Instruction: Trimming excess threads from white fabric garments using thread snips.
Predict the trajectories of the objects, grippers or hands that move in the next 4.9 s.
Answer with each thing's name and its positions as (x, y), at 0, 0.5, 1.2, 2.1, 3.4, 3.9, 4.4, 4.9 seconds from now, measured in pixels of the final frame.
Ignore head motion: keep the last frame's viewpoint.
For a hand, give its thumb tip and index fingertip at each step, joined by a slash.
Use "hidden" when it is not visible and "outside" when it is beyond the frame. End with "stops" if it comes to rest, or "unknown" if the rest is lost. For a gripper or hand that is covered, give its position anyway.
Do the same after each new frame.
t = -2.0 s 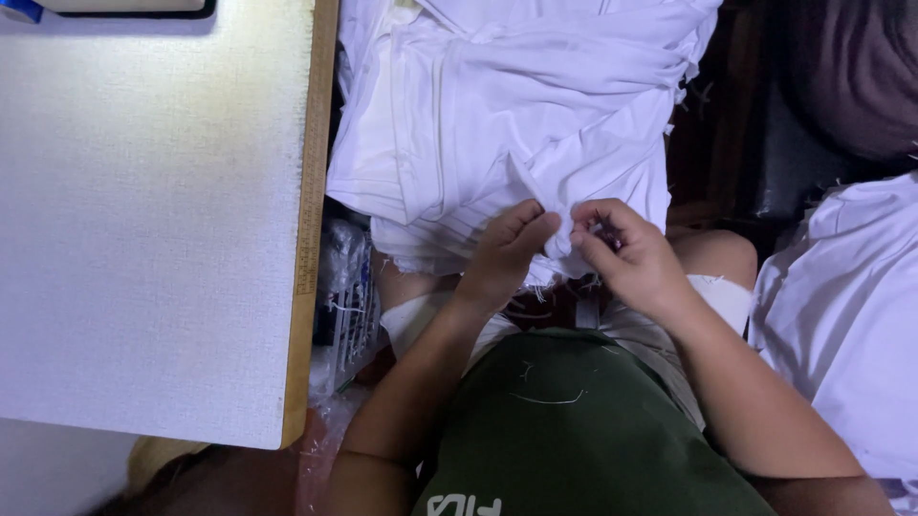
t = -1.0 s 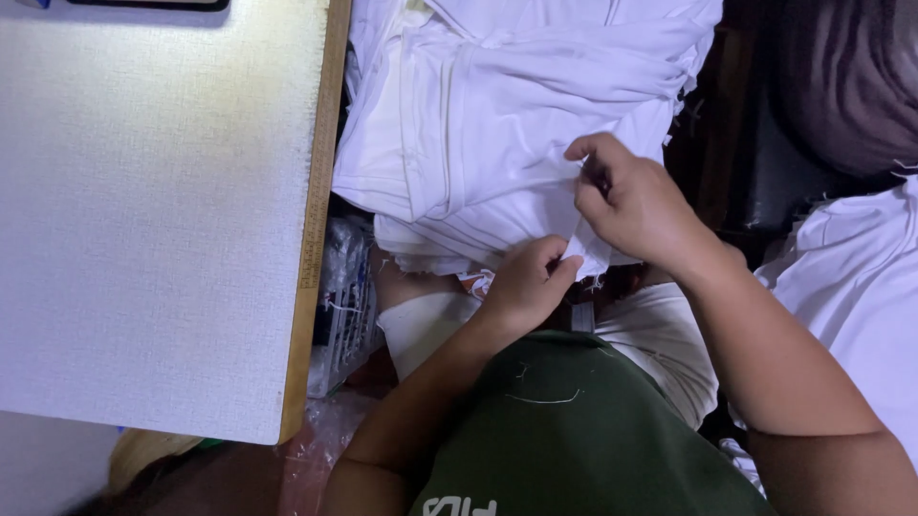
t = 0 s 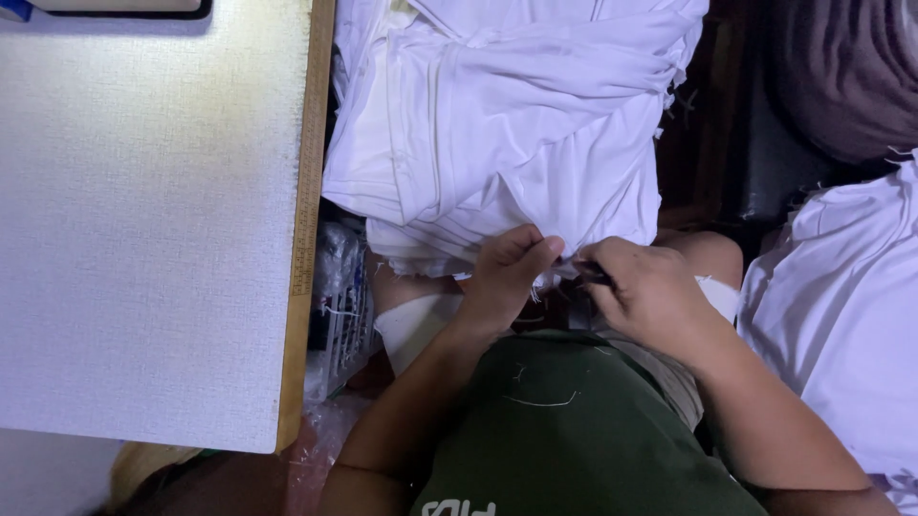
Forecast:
pink and black thread snips: (597, 274) (608, 248) (612, 274) (604, 247) (612, 290) (613, 258) (613, 227) (627, 232)
left hand: (556, 240)/(546, 268) (550, 224)/(545, 255) (546, 224)/(547, 252) (520, 210)/(527, 229) (530, 213)/(541, 230) (527, 209)/(533, 229) (568, 241)/(573, 233) (568, 248)/(558, 219)
right hand: (586, 276)/(581, 262) (599, 264)/(605, 233) (598, 288)/(601, 251) (593, 261)/(598, 227) (587, 285)/(591, 279) (577, 301)/(565, 286) (577, 226)/(579, 218) (601, 214)/(603, 223)

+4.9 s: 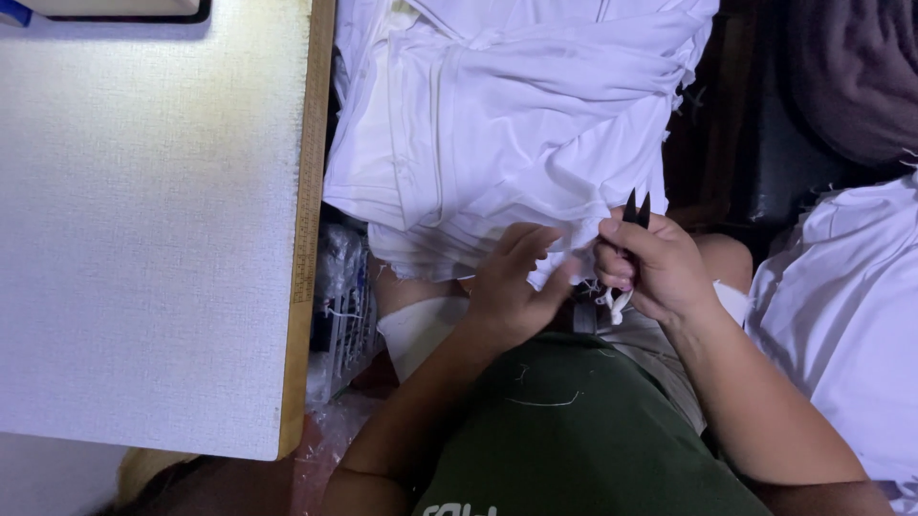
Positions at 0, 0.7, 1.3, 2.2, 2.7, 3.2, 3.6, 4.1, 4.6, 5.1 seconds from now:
pink and black thread snips: (631, 244) (641, 250) (634, 257) (626, 298) (644, 264) (660, 243) (601, 248) (616, 219) (633, 261) (627, 240)
left hand: (570, 261)/(559, 231) (566, 245)/(565, 307) (601, 260)/(600, 245) (593, 250)/(595, 258) (605, 275)/(599, 278) (583, 225)/(578, 217) (533, 219)/(527, 219) (572, 242)/(567, 261) (570, 217)/(566, 254) (551, 216)/(558, 246)
right hand: (604, 225)/(606, 234) (625, 235)/(627, 242) (619, 247)/(624, 259) (626, 278)/(600, 291) (638, 237)/(623, 249) (632, 234)/(626, 231) (589, 256)/(590, 240) (586, 216)/(573, 209) (595, 262)/(605, 228) (634, 239)/(623, 219)

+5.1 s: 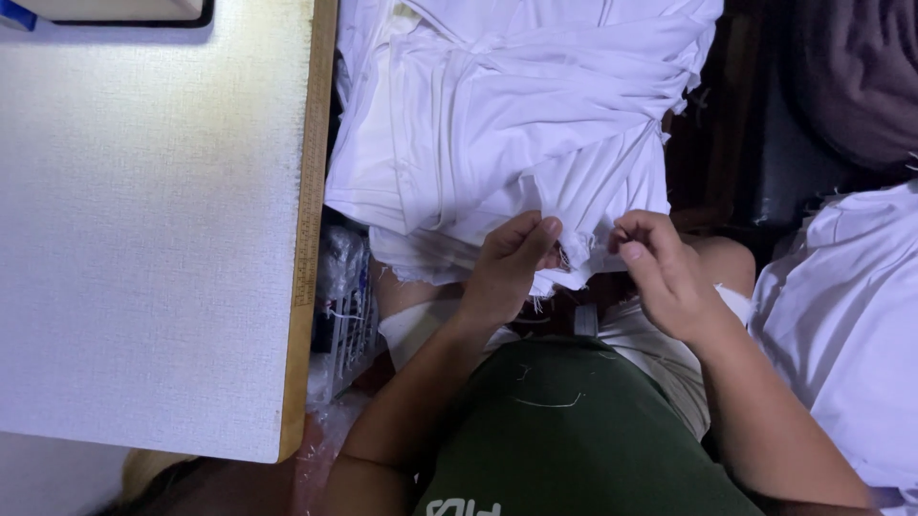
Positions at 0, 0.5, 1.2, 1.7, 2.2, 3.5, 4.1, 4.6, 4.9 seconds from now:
pink and black thread snips: (627, 242) (610, 252) (630, 271) (614, 261) (605, 291) (635, 249) (625, 287) (631, 290) (634, 289)
left hand: (550, 218)/(557, 248) (553, 220)/(561, 250) (563, 230)/(568, 254) (551, 223)/(564, 232) (558, 217)/(567, 244) (579, 239)/(583, 252) (603, 258)/(602, 263) (602, 261)/(605, 269) (605, 269)/(605, 277)
right hand: (634, 241)/(623, 221) (590, 256)/(592, 239) (600, 270)/(594, 278) (596, 270)/(610, 235) (587, 288)/(584, 276) (615, 232)/(610, 235) (622, 267)/(609, 283) stops

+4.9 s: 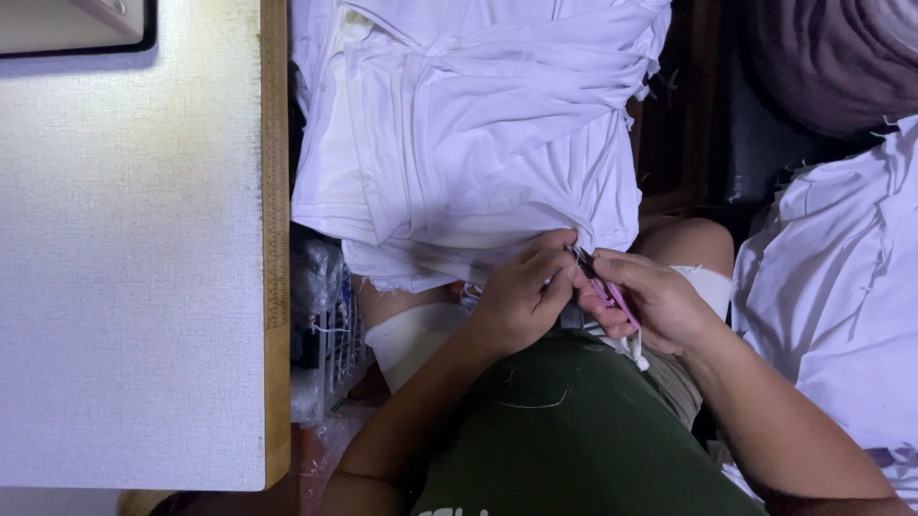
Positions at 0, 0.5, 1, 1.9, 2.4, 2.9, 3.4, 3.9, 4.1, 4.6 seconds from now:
pink and black thread snips: (604, 285) (614, 238) (618, 226) (551, 218) (598, 201) (603, 248) (569, 268) (602, 264) (584, 274) (583, 276)
white garment: (482, 140) (479, 143) (477, 144) (472, 144) (470, 142) (471, 144) (467, 146) stops
left hand: (571, 269)/(571, 277) (571, 272)/(563, 273) (579, 256)/(559, 240) (549, 253)/(531, 256) (511, 225)/(515, 254) (520, 231)/(503, 267) (515, 230)/(504, 277) (523, 247)/(531, 270) (521, 249)/(534, 265) (511, 244)/(516, 280)
right hand: (593, 263)/(582, 280) (586, 226)/(591, 230) (588, 213)/(592, 225) (523, 225)/(522, 234) (569, 198)/(559, 195) (568, 234)/(558, 213) (555, 259)/(547, 247) (601, 265)/(586, 245) (582, 293)/(585, 259) (573, 287)/(573, 263)

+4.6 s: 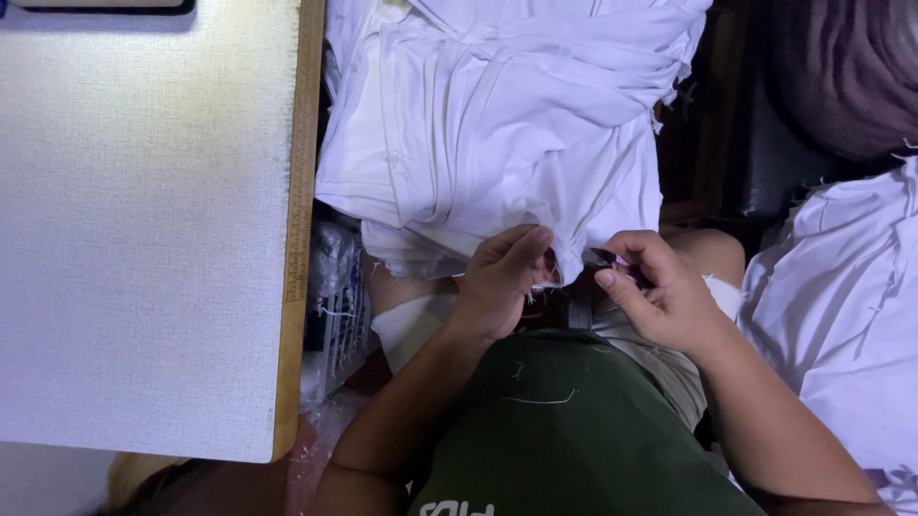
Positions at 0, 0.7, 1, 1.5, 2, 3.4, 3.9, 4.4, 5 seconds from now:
pink and black thread snips: (615, 264) (614, 275) (603, 266) (619, 297) (637, 288) (616, 294) (623, 278) (619, 273) (618, 270)
left hand: (548, 226)/(550, 262) (559, 244)/(562, 269) (565, 228)/(573, 260) (547, 224)/(539, 258) (544, 227)/(545, 264) (539, 228)/(543, 250) (535, 224)/(541, 251) (540, 218)/(546, 248) (543, 220)/(546, 248)
right hand: (604, 274)/(606, 251) (591, 289)/(606, 238) (592, 265)/(587, 248) (593, 301)/(603, 283) (602, 280)/(600, 296) (596, 288)/(595, 272) (609, 285)/(618, 252) stops

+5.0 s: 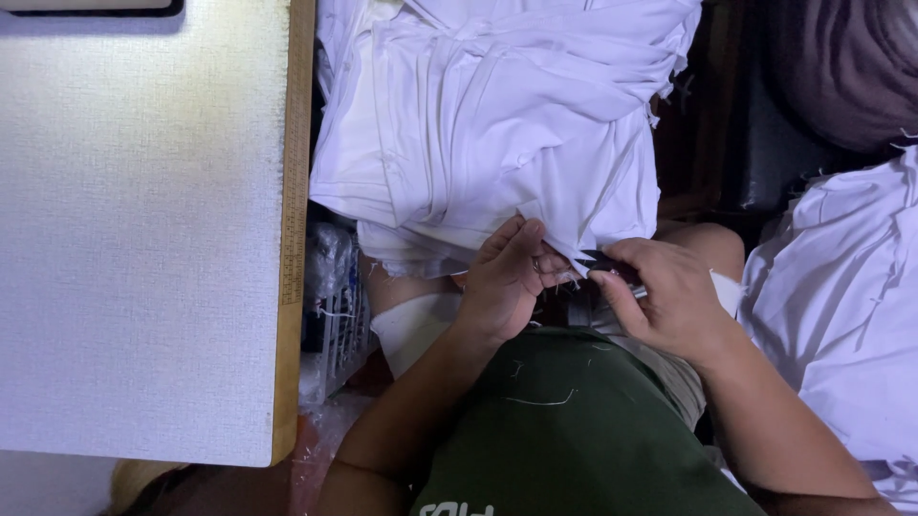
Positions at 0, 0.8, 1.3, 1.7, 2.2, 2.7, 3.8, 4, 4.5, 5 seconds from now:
pink and black thread snips: (614, 267) (615, 254) (629, 243) (631, 241) (643, 269) (632, 283) (569, 252) (577, 248) (554, 265) (575, 259)
white garment: (503, 128) (507, 128) (509, 126) (513, 124) (517, 123) (520, 122) (505, 128) (504, 131) (505, 144) (501, 149)
left hand: (537, 218)/(541, 247) (586, 262)/(598, 236) (569, 249)/(576, 232) (581, 253)/(584, 250) (575, 247)/(583, 257) (588, 251)/(592, 262) (519, 268)/(515, 268) (544, 281)/(538, 272) (547, 313)/(514, 315) (495, 341)/(494, 337)
right hand: (600, 277)/(607, 250) (587, 259)/(596, 237) (607, 234)/(602, 242) (609, 227)/(603, 238) (656, 237)/(617, 260) (623, 244)/(612, 293) (552, 255)/(542, 256) (555, 252)/(547, 263) (539, 274)/(536, 272) (545, 264)/(555, 272)

